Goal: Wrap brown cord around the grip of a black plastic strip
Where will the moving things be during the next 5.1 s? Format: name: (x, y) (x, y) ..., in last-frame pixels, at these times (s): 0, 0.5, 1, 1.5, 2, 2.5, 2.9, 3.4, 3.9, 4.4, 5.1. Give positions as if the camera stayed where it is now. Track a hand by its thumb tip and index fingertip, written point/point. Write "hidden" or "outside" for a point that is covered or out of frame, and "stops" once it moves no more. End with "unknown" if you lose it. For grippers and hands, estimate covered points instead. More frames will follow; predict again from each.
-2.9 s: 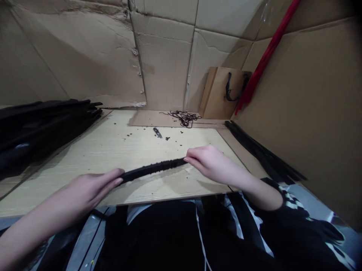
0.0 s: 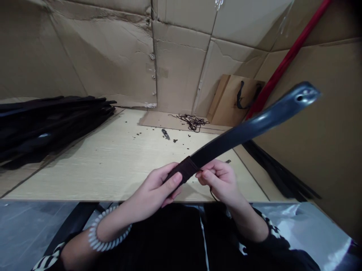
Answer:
black plastic strip: (204, 156) (206, 145) (200, 148) (199, 150) (199, 151) (199, 152) (200, 153) (199, 151) (204, 152) (205, 150) (206, 149)
brown cord: (184, 169) (192, 165) (188, 168) (186, 169) (186, 171) (186, 171) (187, 170) (188, 167) (192, 168) stops
left hand: (183, 172)/(187, 176) (192, 170)/(194, 174) (198, 176)/(175, 173) (199, 178)/(177, 172) (199, 180)/(187, 176) (196, 177)/(182, 175) (193, 173)/(180, 158) (195, 171)/(193, 168) (197, 179)/(191, 167) (195, 175)/(197, 173) (199, 175)/(188, 179)
right hand: (199, 172)/(193, 173) (197, 151)/(194, 159) (192, 157)/(190, 163) (190, 160)/(187, 161) (189, 162)/(185, 162) (190, 163)/(186, 163) (190, 163)/(184, 160) (189, 174)/(184, 164) (189, 172)/(185, 171) (190, 168)/(186, 170) (195, 161)/(193, 160)

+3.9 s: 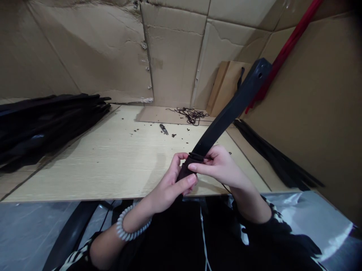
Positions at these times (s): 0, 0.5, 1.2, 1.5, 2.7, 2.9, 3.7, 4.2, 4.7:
black plastic strip: (202, 146) (203, 144) (204, 143) (202, 143) (201, 143) (201, 144) (202, 144) (191, 140) (190, 136)
brown cord: (189, 163) (190, 161) (190, 163) (190, 165) (188, 164) (190, 169) (189, 164) (188, 155) (186, 152)
left hand: (195, 174)/(190, 162) (193, 170)/(196, 168) (197, 170)/(186, 174) (195, 164)/(191, 172) (200, 173)/(181, 168) (194, 161)/(192, 169) (203, 167)/(188, 162) (187, 152)/(192, 159) (183, 149)/(190, 155)
right hand: (187, 167)/(183, 166) (187, 164)/(184, 165) (192, 156)/(190, 155) (192, 156)/(192, 156) (190, 158)/(187, 153) (189, 159)/(189, 157) (188, 158)/(186, 156) (196, 153)/(196, 158) (204, 151)/(205, 157)

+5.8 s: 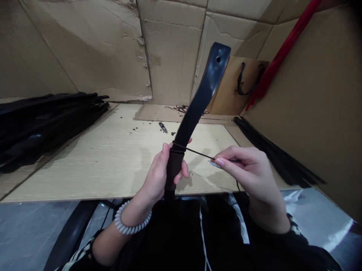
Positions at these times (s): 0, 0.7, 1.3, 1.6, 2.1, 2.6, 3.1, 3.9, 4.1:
black plastic strip: (183, 135) (187, 143) (183, 146) (189, 148) (222, 165) (197, 164) (184, 163) (168, 134) (168, 152)
brown cord: (177, 155) (180, 163) (179, 164) (182, 167) (205, 168) (188, 142) (178, 160) (184, 131) (187, 149)
left hand: (167, 141)/(190, 144) (176, 153)/(191, 165) (175, 157)/(191, 160) (180, 159)/(192, 165) (207, 165)/(207, 159) unknown
right hand: (213, 160)/(214, 166) (215, 164)/(216, 170) (211, 171)/(212, 178) (214, 171)/(215, 177) (202, 150)/(202, 153) (199, 165)/(198, 179) (207, 148)/(221, 154) (191, 162)/(196, 176) (187, 155)/(198, 164)

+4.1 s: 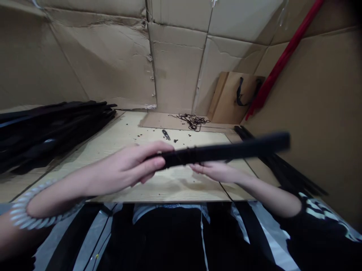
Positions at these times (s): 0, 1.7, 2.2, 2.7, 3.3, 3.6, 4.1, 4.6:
black plastic strip: (173, 158) (162, 135) (161, 145) (168, 171) (164, 175) (161, 146) (170, 155) (194, 150)
brown cord: (189, 156) (181, 132) (177, 142) (184, 170) (185, 175) (180, 142) (194, 142) (204, 137)
left hand: (166, 162)/(174, 158) (155, 146)/(157, 138) (154, 154)/(155, 148) (159, 173)/(162, 173) (156, 176)/(161, 174) (154, 152)/(154, 146) (163, 159)/(173, 146) (187, 154)/(190, 149)
right hand: (189, 161)/(200, 170) (188, 175)/(194, 178) (193, 162)/(198, 162) (200, 142)/(202, 142) (195, 149)/(200, 152) (194, 155)/(200, 162) (214, 143)/(204, 119) (221, 126)/(206, 113)

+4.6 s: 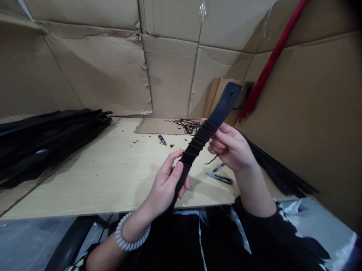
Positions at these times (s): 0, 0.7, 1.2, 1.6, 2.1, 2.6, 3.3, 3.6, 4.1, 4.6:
black plastic strip: (188, 156) (183, 156) (188, 160) (188, 161) (196, 157) (195, 164) (184, 151) (188, 155) (190, 159) (192, 161)
brown cord: (197, 142) (191, 142) (195, 151) (190, 159) (186, 172) (184, 180) (176, 168) (181, 171) (184, 175) (181, 174)
left hand: (182, 160)/(185, 154) (177, 162)/(178, 158) (178, 168)/(181, 165) (178, 172)/(183, 167) (188, 185)/(185, 170) (186, 186)/(186, 168) (185, 168)/(179, 174) (181, 163)/(186, 173) (186, 169)/(183, 172) (194, 174)/(185, 173)
right hand: (212, 132)/(198, 119) (203, 134)/(190, 121) (209, 146)/(189, 134) (201, 157)/(185, 147) (197, 171)/(181, 161) (193, 180)/(178, 172) (194, 168)/(191, 173) (198, 177)/(194, 181) (197, 178)/(192, 183) (200, 175)/(195, 179)

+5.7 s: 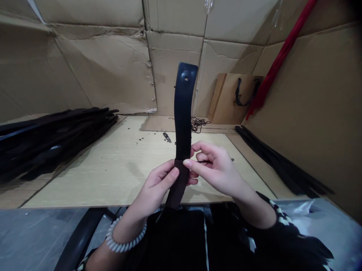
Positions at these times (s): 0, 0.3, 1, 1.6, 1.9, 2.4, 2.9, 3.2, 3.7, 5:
black plastic strip: (183, 151) (183, 149) (183, 153) (187, 156) (194, 151) (192, 144) (192, 141) (187, 142) (188, 140) (190, 137)
brown cord: (180, 173) (180, 169) (181, 171) (182, 180) (185, 172) (187, 165) (185, 167) (185, 170) (190, 164) (185, 163)
left hand: (179, 169)/(190, 164) (185, 172)/(190, 161) (190, 176)/(188, 168) (176, 165)/(190, 175) (184, 156)/(197, 164) (184, 158)/(202, 174) (178, 152)/(192, 173) (182, 145)/(185, 187) (183, 144)/(206, 163) (185, 141)/(204, 157)
right hand: (183, 163)/(187, 162) (182, 160)/(187, 159) (191, 168)/(185, 164) (187, 171)/(173, 167) (188, 164)/(180, 157) (192, 157)/(197, 164) (194, 159)/(186, 151) (189, 158)/(180, 151) (197, 149)/(193, 156) (192, 151)/(187, 151)

